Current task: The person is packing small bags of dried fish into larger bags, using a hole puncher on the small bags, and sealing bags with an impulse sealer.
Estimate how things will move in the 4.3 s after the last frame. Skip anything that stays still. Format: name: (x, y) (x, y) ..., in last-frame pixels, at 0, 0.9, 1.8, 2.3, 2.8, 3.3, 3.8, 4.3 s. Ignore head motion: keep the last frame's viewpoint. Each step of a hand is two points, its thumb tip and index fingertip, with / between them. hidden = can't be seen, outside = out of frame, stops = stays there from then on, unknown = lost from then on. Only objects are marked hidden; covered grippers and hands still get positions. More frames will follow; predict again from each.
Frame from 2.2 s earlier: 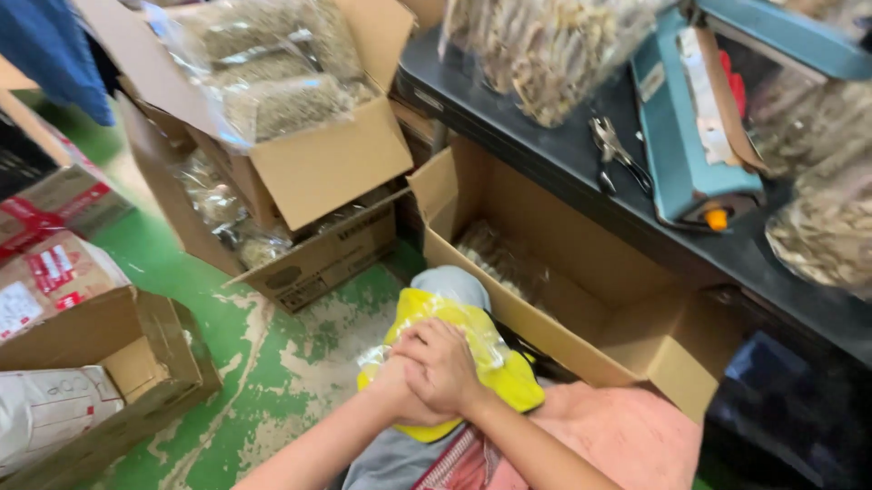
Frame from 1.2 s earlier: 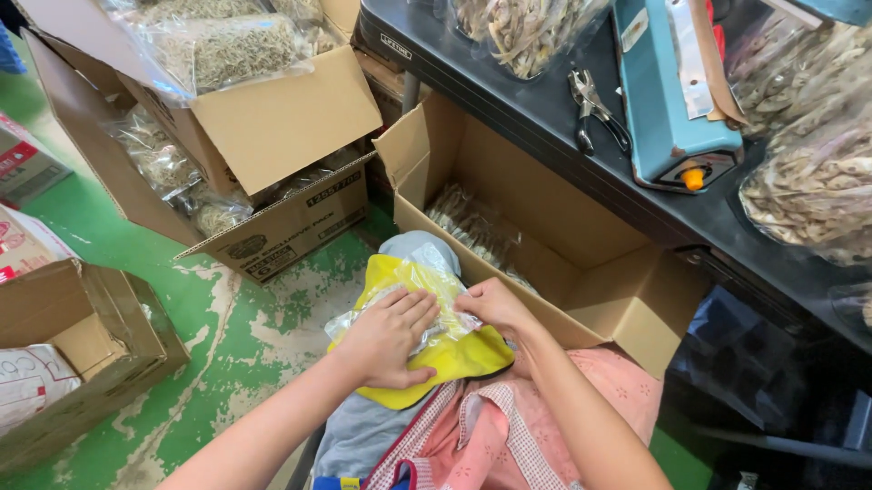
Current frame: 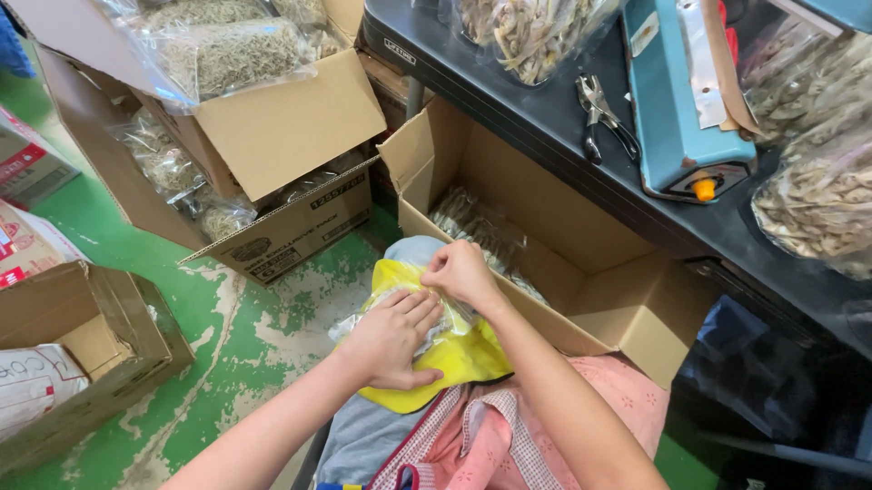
small clear bag of dried fish: (413, 313) (409, 316) (626, 73) (620, 56) stops
blue impulse sealer: (684, 98) (684, 98) (684, 98) (693, 74) (695, 70) (697, 69) (699, 62) (707, 61)
left hand: (439, 380)/(440, 309) (437, 346)/(436, 291) (568, 37)/(571, 56) (570, 21)/(571, 37) (574, 16)/(574, 33) stops
right hand: (418, 278)/(427, 274) (436, 282)/(441, 285) outside (799, 36)/(782, 24) (786, 54)/(777, 32) (778, 60)/(772, 37) (783, 56)/(773, 38) (791, 61)/(768, 76)

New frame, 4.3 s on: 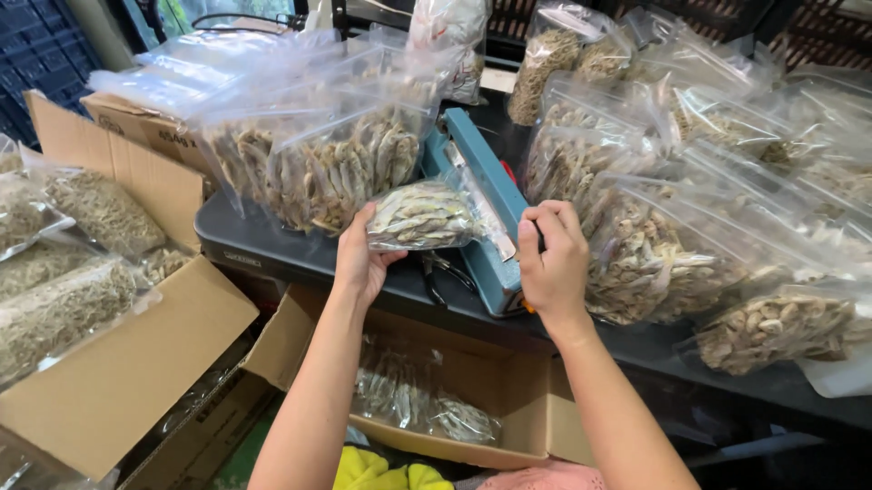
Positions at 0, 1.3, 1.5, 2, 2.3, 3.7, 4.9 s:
small clear bag of dried fish: (425, 216) (419, 222) (416, 240) (388, 266) (360, 339) (415, 289) (409, 295)
metal hole puncher: (440, 272) (440, 272) (440, 272) (440, 272) (440, 272) (434, 413) (445, 402)
blue impulse sealer: (484, 215) (489, 216) (493, 231) stops
left hand: (372, 205)/(385, 212) (371, 213)/(385, 221) (350, 239)/(369, 228) (331, 290)/(320, 266) (317, 335)/(348, 313) (407, 372)/(374, 302) (387, 316)/(393, 300)
right hand: (528, 217)/(522, 225) (532, 191)/(528, 188) (556, 189)/(602, 147) (381, 298)/(409, 245) (387, 321)/(366, 300) (421, 463)/(411, 433) (453, 448)/(422, 418)

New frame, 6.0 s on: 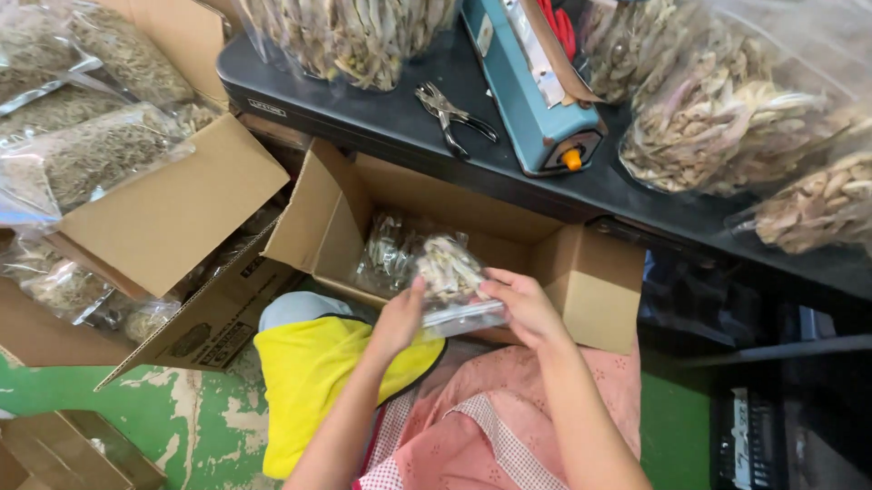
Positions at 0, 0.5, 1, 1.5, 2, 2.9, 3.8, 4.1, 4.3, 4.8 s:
small clear bag of dried fish: (451, 278) (478, 285) (477, 285) (467, 286) (459, 298) (454, 283) (447, 275) (439, 281) (447, 280) (442, 257)
small clear bag of dried fish: (386, 256) (386, 256) (386, 256) (386, 256) (386, 256) (385, 259) (381, 253) (383, 259) (382, 255) (334, 64)
left hand: (427, 275)/(432, 301) (451, 312)/(439, 320) (436, 301)/(433, 311) (431, 296)/(434, 298) (425, 292)/(431, 294) (370, 263)/(362, 251) (376, 259)/(368, 247) (375, 263)/(368, 251) (366, 261)/(360, 247) (317, 86)/(307, 58)
right hand: (479, 286)/(479, 271) (504, 292)/(518, 281) (519, 292)/(517, 292) (498, 295)/(495, 299) (481, 306)/(478, 298) (433, 321)/(438, 322) (436, 280)/(437, 283) (445, 282)/(450, 277) (454, 306)/(460, 307) (468, 347)/(482, 357)

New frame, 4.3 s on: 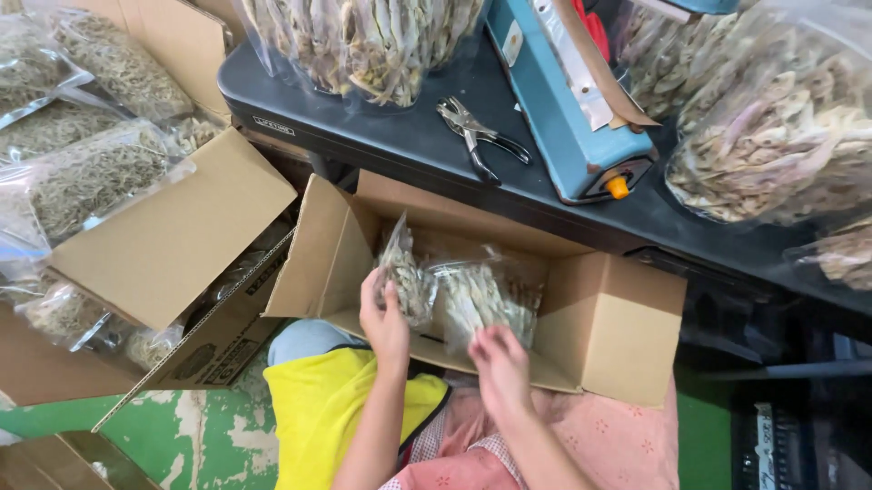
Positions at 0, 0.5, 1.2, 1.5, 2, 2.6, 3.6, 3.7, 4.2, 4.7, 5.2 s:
small clear bag of dried fish: (474, 304) (489, 301) (455, 73) (472, 60) stops
small clear bag of dried fish: (403, 276) (365, 79) (378, 68) (387, 50) (363, 56) stops
small clear bag of dried fish: hidden (422, 317) (422, 317) (422, 317) (422, 317) (390, 261) (385, 252) (390, 255) (411, 271) (288, 221) (363, 45)
small clear bag of dried fish: hidden hidden hidden hidden hidden (420, 272) (419, 268) (424, 268) (457, 316) (493, 279) (488, 72)
left hand: (387, 285)/(380, 269) (349, 108)/(336, 74) (469, 172)/(407, 121) (465, 135)/(415, 91) (458, 143)/(404, 98) (387, 294)/(385, 293) (371, 278)/(377, 270) (361, 279)/(368, 259) (391, 296)/(404, 257) (258, 227)/(260, 209) (358, 44)/(332, 35)
right hand: (481, 331)/(487, 331) (516, 398)/(532, 411) (471, 181)/(484, 202) (455, 201)/(453, 165) (445, 250)/(438, 236) (404, 285)/(413, 293) (415, 280)/(413, 280) (422, 278)/(420, 278) (485, 317)/(490, 348) (506, 335)/(519, 344) (481, 153)/(496, 159)

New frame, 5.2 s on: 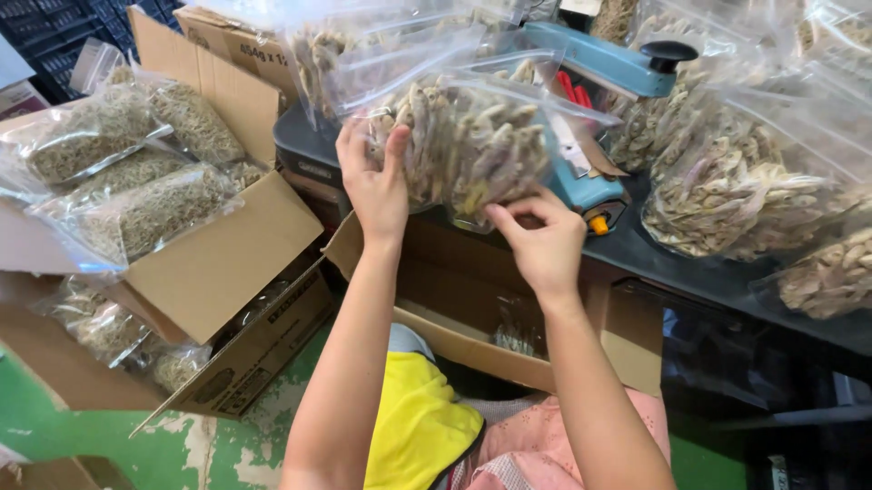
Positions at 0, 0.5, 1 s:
small clear bag of dried fish: (409, 133) (395, 108) (396, 102)
small clear bag of dried fish: (497, 150) (479, 121) (477, 113)
left hand: (403, 130)/(382, 121) (440, 141)/(365, 86) (474, 187)/(415, 136)
right hand: (491, 208)/(503, 212) (474, 174)/(485, 185) (485, 183)/(493, 172)

